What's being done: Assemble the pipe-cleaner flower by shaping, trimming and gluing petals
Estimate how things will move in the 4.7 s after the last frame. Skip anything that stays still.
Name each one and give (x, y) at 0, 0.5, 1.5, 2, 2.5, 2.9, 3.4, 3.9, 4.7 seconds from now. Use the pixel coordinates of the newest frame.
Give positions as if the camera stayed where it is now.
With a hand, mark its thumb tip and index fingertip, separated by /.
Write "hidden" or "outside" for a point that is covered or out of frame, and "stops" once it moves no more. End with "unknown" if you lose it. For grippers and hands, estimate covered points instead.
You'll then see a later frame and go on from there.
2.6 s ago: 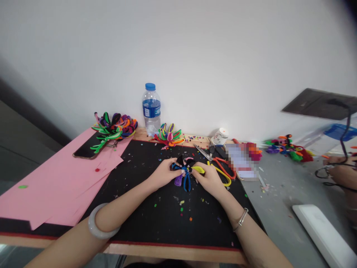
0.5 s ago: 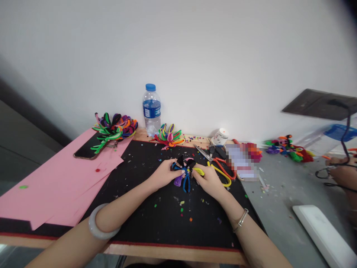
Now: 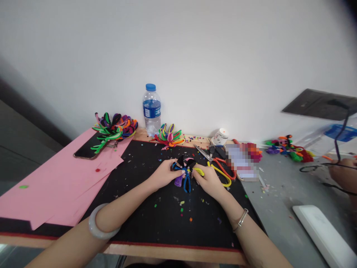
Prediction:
multicolored pipe-cleaner flower: (186, 171) (186, 171) (187, 172) (187, 172) (186, 171) (186, 171) (186, 171) (187, 171) (180, 160)
left hand: (187, 172)/(185, 170) (188, 172)/(186, 169) (187, 172)/(186, 169) (188, 173)/(186, 169) (187, 171)/(185, 170) (187, 172)/(186, 169) (187, 172)/(186, 169) (188, 172)/(187, 169) (181, 159)/(181, 154)
right hand: (194, 170)/(194, 178) (194, 171)/(194, 178) (194, 171)/(194, 179) (194, 171)/(194, 178) (193, 171)/(193, 176) (194, 172)/(193, 177) (194, 173)/(193, 177) (194, 173)/(193, 178) (204, 163)/(204, 169)

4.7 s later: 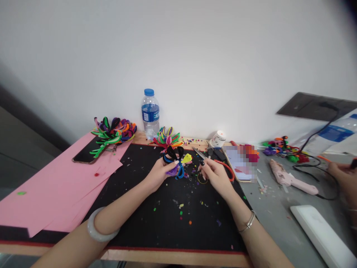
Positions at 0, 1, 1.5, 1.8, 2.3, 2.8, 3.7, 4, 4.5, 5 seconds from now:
multicolored pipe-cleaner flower: (178, 162) (184, 169) (185, 168) (185, 168) (185, 170) stops
pink hot glue gun: (288, 179) (284, 177) (284, 170) (261, 170) (209, 168) (206, 171) stops
left hand: (179, 162)/(179, 157) (183, 170)/(184, 161) (182, 171)/(185, 163) (184, 172)/(187, 163) (186, 174)/(188, 166) stops
right hand: (202, 165)/(203, 171) (293, 183)/(286, 174) (288, 178)/(286, 169) unknown

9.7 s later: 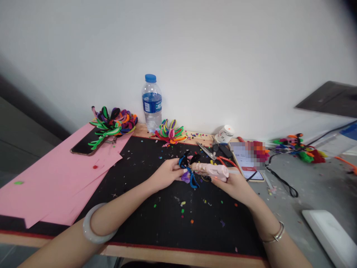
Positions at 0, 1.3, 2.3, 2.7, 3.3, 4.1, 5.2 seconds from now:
right hand: (213, 178)/(207, 173) (213, 178)/(209, 176) (214, 178)/(208, 174) (214, 178)/(210, 176) (214, 177)/(208, 173) (214, 178)/(210, 175) (215, 176)/(214, 178)

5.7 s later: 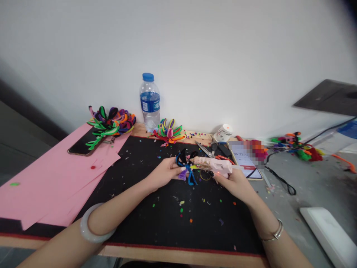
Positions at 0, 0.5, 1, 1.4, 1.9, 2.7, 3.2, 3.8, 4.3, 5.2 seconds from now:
right hand: (215, 174)/(211, 171) (213, 175)/(209, 171) (215, 171)/(211, 164) (216, 172)/(212, 163) (211, 176)/(206, 171) (211, 175)/(208, 174) (212, 176)/(208, 174) (212, 175)/(212, 178) stops

